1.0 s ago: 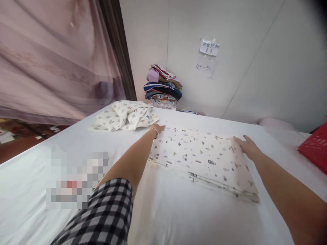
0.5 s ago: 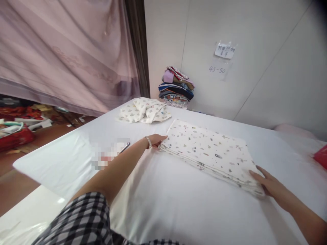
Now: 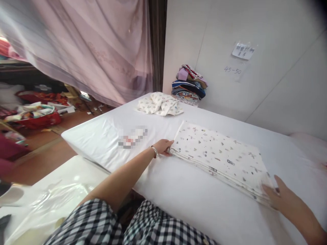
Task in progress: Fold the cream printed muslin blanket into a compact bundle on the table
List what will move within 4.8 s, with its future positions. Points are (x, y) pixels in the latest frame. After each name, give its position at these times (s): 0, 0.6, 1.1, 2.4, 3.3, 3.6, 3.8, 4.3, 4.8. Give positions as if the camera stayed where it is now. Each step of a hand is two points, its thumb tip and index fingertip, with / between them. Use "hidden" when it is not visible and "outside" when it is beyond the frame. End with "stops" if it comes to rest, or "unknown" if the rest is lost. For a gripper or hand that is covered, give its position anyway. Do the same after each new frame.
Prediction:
left hand: (175, 143)/(173, 146) (171, 154)/(171, 143) (172, 154)/(170, 146) (169, 150)/(168, 149) (172, 151)/(171, 149) (169, 151)/(171, 146) (168, 152)/(171, 146) (172, 149)/(171, 148) (172, 152)/(171, 151)
right hand: (263, 182)/(272, 176) (176, 152)/(173, 149) (177, 149)/(173, 148) (182, 145)/(183, 144) (182, 146)/(181, 145) (178, 149)/(177, 147) (176, 150)/(173, 148) (173, 154)/(170, 153) (172, 153)/(170, 151)

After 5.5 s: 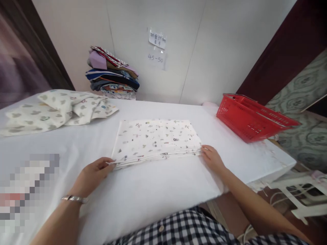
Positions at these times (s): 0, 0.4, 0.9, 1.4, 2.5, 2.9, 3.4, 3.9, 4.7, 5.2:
cream printed muslin blanket: (157, 140) (159, 140) (159, 140) (158, 140) (157, 140) (157, 140) (157, 140) (157, 141) (157, 141) (163, 143)
right hand: (203, 153)/(200, 150) (206, 146)/(206, 150) (203, 147)/(207, 149) (202, 150)/(207, 150) (202, 149)/(205, 149) (201, 151)/(205, 149) (200, 152)/(204, 150) (201, 151)/(204, 150) (202, 153)/(204, 151) (208, 153)/(209, 151)

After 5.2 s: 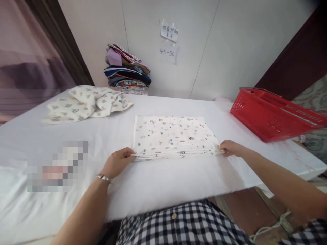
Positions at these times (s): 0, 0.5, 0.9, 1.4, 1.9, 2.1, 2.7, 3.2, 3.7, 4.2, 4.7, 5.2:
cream printed muslin blanket: (175, 136) (175, 137) (177, 137) (177, 136) (177, 136) (177, 136) (177, 136) (182, 137) (182, 137) (184, 136) (175, 136) (169, 138)
left hand: (135, 157)/(134, 156) (134, 159)/(132, 159) (164, 153)/(164, 151) (175, 151)/(175, 153) (176, 151)/(175, 152) (176, 153)/(173, 154) (174, 156)/(175, 154) (173, 154)/(170, 156) (146, 155)/(144, 157) (158, 144)/(153, 136) (157, 130)/(150, 125) (152, 127)/(144, 122)
right hand: (220, 149)/(221, 147) (220, 149)/(217, 144) (202, 150)/(196, 150) (200, 152)/(196, 152) (200, 151)/(196, 150) (200, 153)/(196, 152) (199, 154)/(195, 152) (198, 154)/(195, 152) (198, 157)/(195, 155) (184, 152)/(181, 145) (178, 137)/(177, 130) (187, 124)/(190, 119)

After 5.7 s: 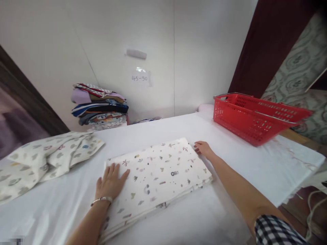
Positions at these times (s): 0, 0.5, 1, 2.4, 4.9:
cream printed muslin blanket: (154, 180) (155, 174) (156, 174) (153, 173) (163, 176)
left hand: (127, 171)/(119, 164) (125, 171)/(117, 164) (125, 170)/(117, 164) (122, 174)/(118, 165) (123, 175)/(122, 171)
right hand: (195, 143)/(192, 144) (190, 149)/(190, 151) (192, 148)/(192, 152) (189, 154)/(187, 153) unknown

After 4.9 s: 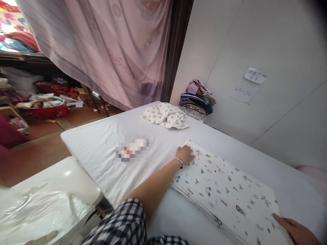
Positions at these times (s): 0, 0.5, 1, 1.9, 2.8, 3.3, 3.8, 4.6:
cream printed muslin blanket: (225, 192) (221, 190) (221, 189) (209, 182) (215, 184) (225, 190) (226, 192) (231, 194)
left hand: (195, 156)/(194, 152) (192, 139)/(188, 141) (188, 138)/(186, 139) (201, 151)/(196, 142) (200, 150)/(196, 141) (177, 164)/(175, 159) (174, 175)/(168, 177) (177, 175)/(169, 180)

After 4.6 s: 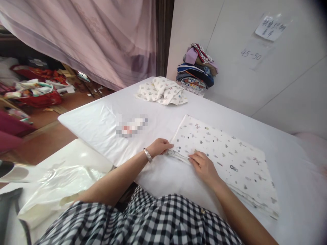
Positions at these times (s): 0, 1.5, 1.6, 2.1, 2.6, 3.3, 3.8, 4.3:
left hand: (175, 146)/(167, 150) (177, 152)/(174, 155) (176, 153)/(175, 155) (175, 153)/(175, 155) (174, 149)/(175, 152) stops
right hand: (191, 159)/(188, 158) (191, 159)/(189, 159) (192, 159)/(189, 159) (189, 162)/(186, 159) (192, 161)/(187, 157) (200, 161)/(199, 164) (201, 164)/(196, 163) (200, 166)/(197, 168)

